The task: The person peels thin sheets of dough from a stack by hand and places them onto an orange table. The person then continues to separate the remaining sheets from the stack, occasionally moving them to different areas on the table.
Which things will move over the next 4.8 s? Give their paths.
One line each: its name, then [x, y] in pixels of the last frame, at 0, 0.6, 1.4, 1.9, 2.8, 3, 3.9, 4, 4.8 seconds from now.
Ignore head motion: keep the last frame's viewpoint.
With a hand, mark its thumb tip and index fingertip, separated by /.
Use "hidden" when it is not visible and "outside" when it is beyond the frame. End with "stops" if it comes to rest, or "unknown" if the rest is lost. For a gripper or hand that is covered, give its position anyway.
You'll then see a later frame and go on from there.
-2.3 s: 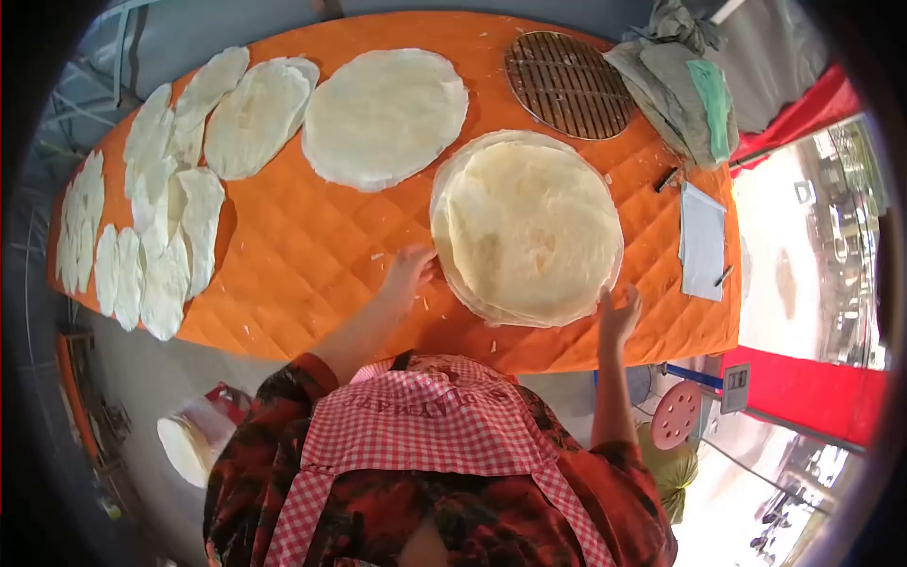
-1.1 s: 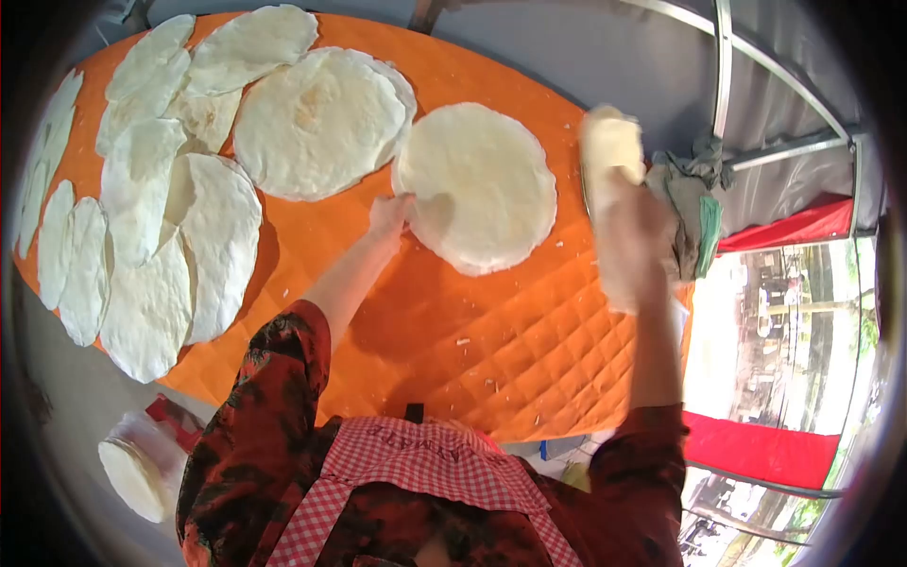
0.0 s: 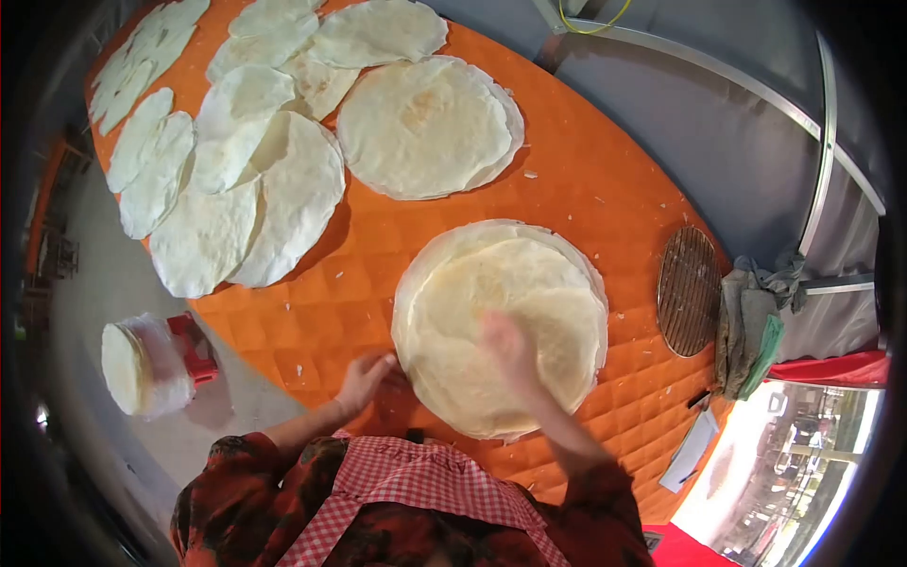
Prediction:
small pile of dough sheets: [428, 126] [439, 116] [467, 326] hidden hidden hidden hidden hidden hidden
thin white dough sheet: [295, 198] [295, 198] [285, 197] [472, 345] [312, 347] hidden hidden hidden hidden
thin white dough sheet: [238, 125] [238, 125] [238, 125] [238, 125] [262, 138] [377, 271] hidden hidden hidden
thin white dough sheet: [204, 237] [204, 237] [204, 233] [198, 236] [206, 220] [205, 218] [474, 366] [473, 366] [470, 348]
left hand: [389, 361]/[398, 365] [366, 347]/[357, 334] [204, 286]/[203, 262] [210, 293]/[207, 274] [209, 280]/[209, 273] [197, 262]/[198, 260] [460, 457]/[473, 445] [445, 447]/[450, 434] [390, 353]/[387, 335]
right hand: [482, 336]/[486, 319] [500, 124]/[510, 119] [285, 231]/[296, 229] [604, 408]/[622, 404] [331, 98]/[355, 93] [488, 387]/[502, 354] [534, 425]/[534, 420] [530, 412]/[550, 411] [534, 400]/[571, 384]

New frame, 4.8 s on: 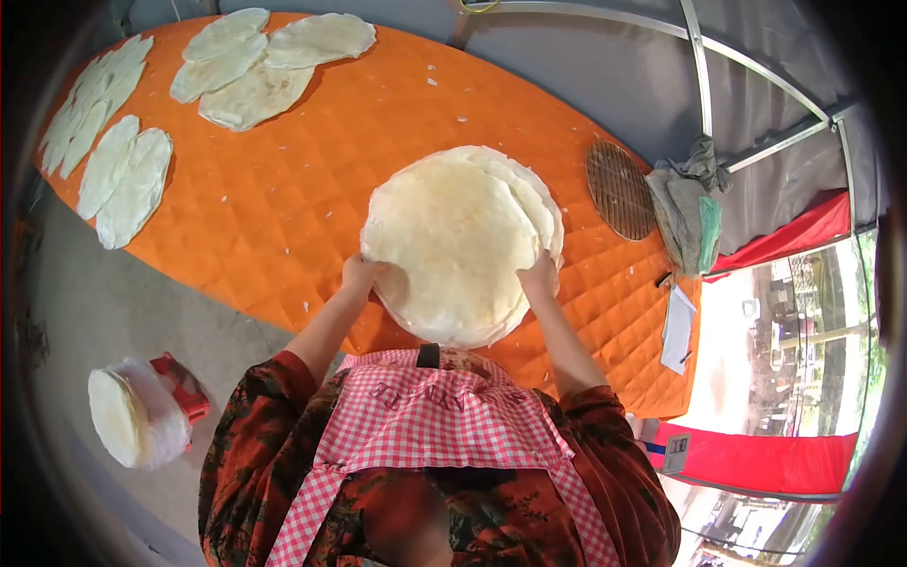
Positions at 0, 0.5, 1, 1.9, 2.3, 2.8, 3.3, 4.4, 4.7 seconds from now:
thin white dough sheet: [451, 249] [456, 233] [555, 151] hidden hidden hidden hidden hidden hidden
left hand: [386, 264]/[378, 256] [453, 201]/[455, 201] [538, 128]/[543, 125] [414, 234]/[423, 234] [414, 247]/[415, 241] [397, 245]/[385, 233] [418, 230]/[424, 229] [439, 237]/[439, 234] [417, 238]/[417, 239]
right hand: [517, 273]/[542, 253] [531, 286]/[554, 279] [620, 192]/[614, 171] [429, 255]/[431, 241] [453, 240]/[454, 242] [508, 197]/[495, 183] [454, 283]/[452, 268] [471, 231]/[471, 231] [681, 199]/[675, 199]

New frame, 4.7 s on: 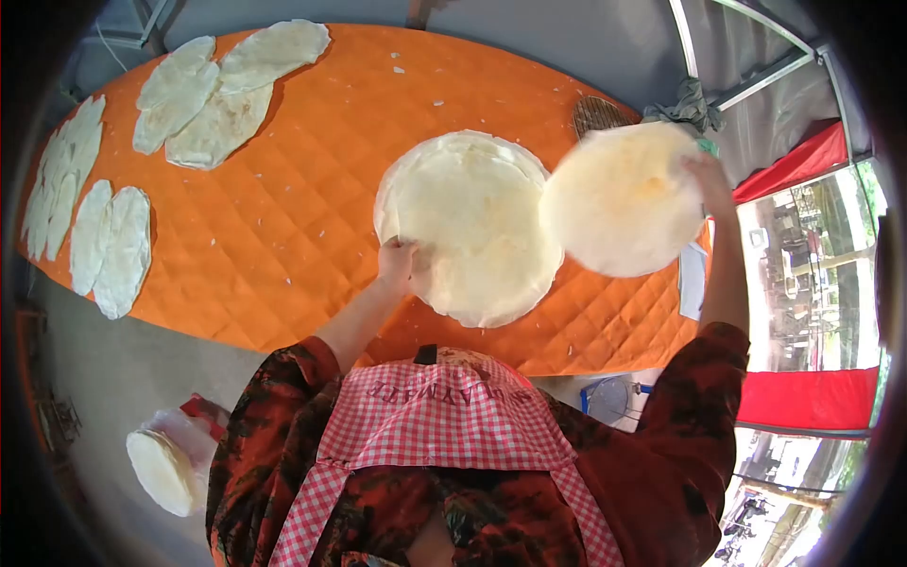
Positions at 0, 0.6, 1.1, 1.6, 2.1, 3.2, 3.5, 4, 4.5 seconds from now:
left hand: [416, 241]/[417, 241] [421, 246]/[424, 247] [435, 261]/[436, 254] [397, 238]/[393, 237] [414, 236]/[412, 227] [417, 221]/[417, 219] [422, 232]/[421, 219] [403, 212]/[393, 203] [413, 203]/[420, 204]
right hand: [683, 158]/[676, 157] [440, 236]/[436, 231] [434, 233]/[437, 223] [462, 193]/[456, 182] [412, 206]/[420, 220] [423, 205]/[432, 199] [450, 207]/[458, 195] [538, 163]/[538, 155] [418, 200]/[424, 200]

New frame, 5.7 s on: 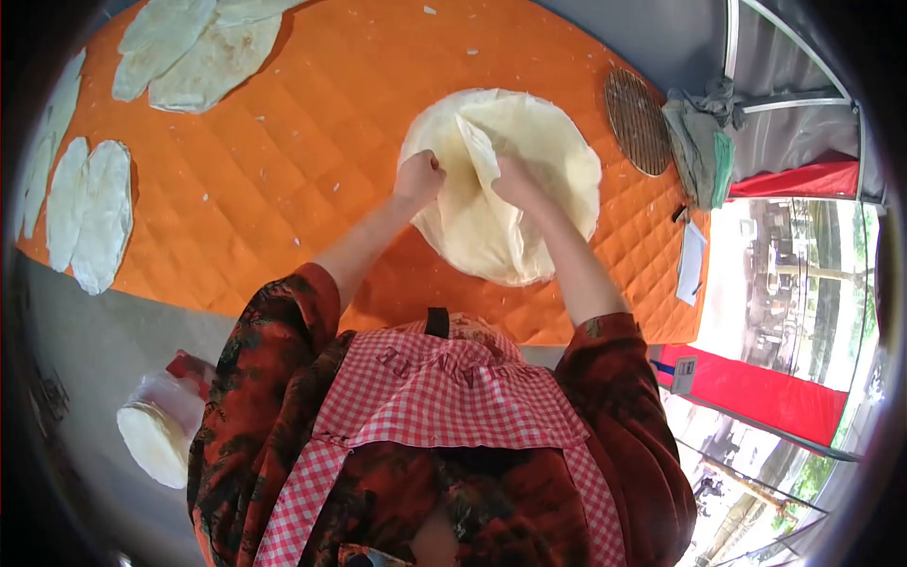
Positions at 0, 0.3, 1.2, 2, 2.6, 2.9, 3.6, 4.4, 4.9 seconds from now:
left hand: [439, 173]/[437, 175] [452, 176]/[451, 176] [437, 171]/[424, 157] [449, 177]/[449, 179] [423, 180]/[413, 174] [435, 177]/[427, 174] [431, 176]/[429, 176] [440, 184]/[446, 187] [431, 191]/[419, 174]
right hand: [490, 176]/[480, 160] [456, 190]/[468, 183] [566, 150]/[558, 135] [451, 196]/[463, 187] [641, 128]/[625, 108] [476, 178]/[473, 169] [440, 203]/[460, 174] [442, 206]/[462, 180] [637, 141]/[624, 118]

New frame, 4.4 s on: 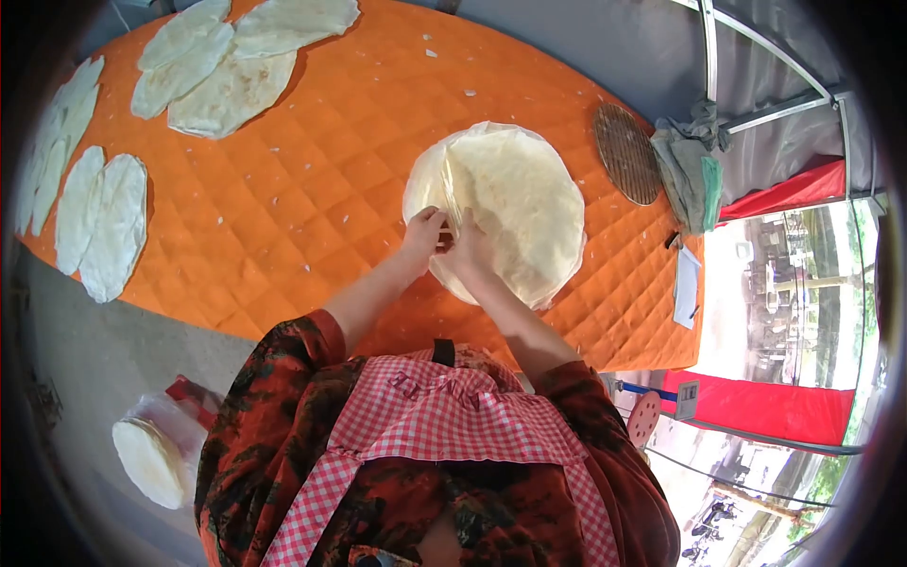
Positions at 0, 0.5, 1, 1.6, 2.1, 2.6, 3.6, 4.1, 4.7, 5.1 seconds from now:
stack of round dough sheets: [493, 214] [493, 214] [493, 214] [493, 214] [500, 224] [505, 227] [493, 221] [489, 222] [494, 227] [505, 226]
left hand: [443, 216]/[449, 219] [435, 223]/[423, 208] [444, 228]/[440, 228] [442, 209]/[449, 224] [459, 262]/[453, 243] [462, 267]/[453, 248] [458, 264]/[455, 245] [453, 264]/[450, 245] [464, 258]/[457, 244] [456, 245]/[455, 238]
right hand: [445, 237]/[463, 213] [619, 165]/[607, 146] [487, 241]/[485, 231] [604, 184]/[595, 173] [482, 297]/[488, 272] [577, 196]/[580, 182] [508, 160]/[502, 156] [510, 151]/[504, 146] [591, 278]/[590, 278] [588, 302]/[560, 295]

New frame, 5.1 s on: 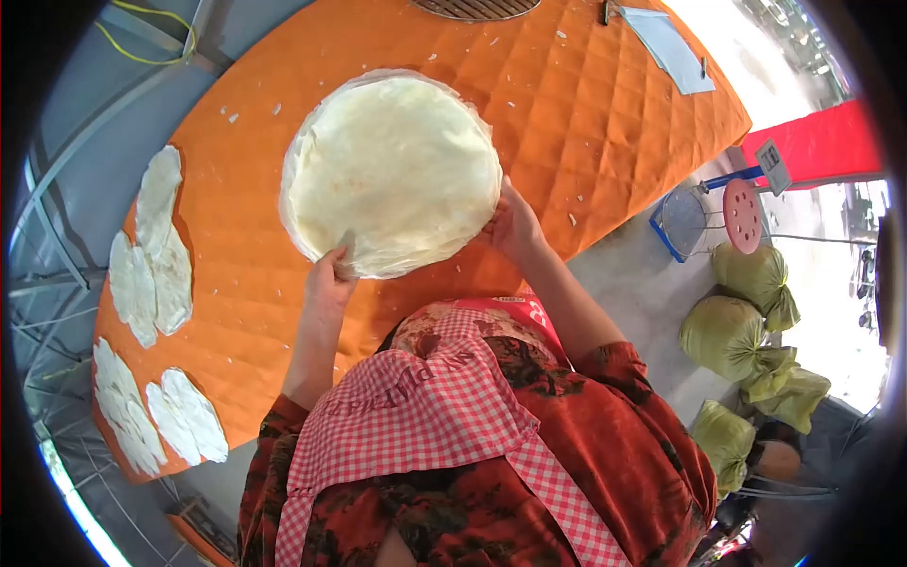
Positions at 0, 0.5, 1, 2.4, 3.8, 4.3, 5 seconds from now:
stack of round dough sheets: [391, 173] [386, 177] [373, 172] [363, 171] stops
thick bunch of dough sheets: hidden [383, 182] [354, 189] [410, 190] [601, 122] [612, 117] [620, 112]
left hand: [342, 246]/[345, 237] [348, 251]/[353, 239] [308, 221]/[312, 216] [332, 233]/[307, 213] [549, 141]/[529, 138] [542, 116]/[532, 117] [554, 112]/[544, 107]
right hand: [507, 178]/[473, 196] [458, 175]/[465, 181] [419, 208]/[408, 196] [496, 152]/[485, 132] [662, 141]/[660, 145] [668, 147]/[667, 132] [676, 122]/[674, 107]

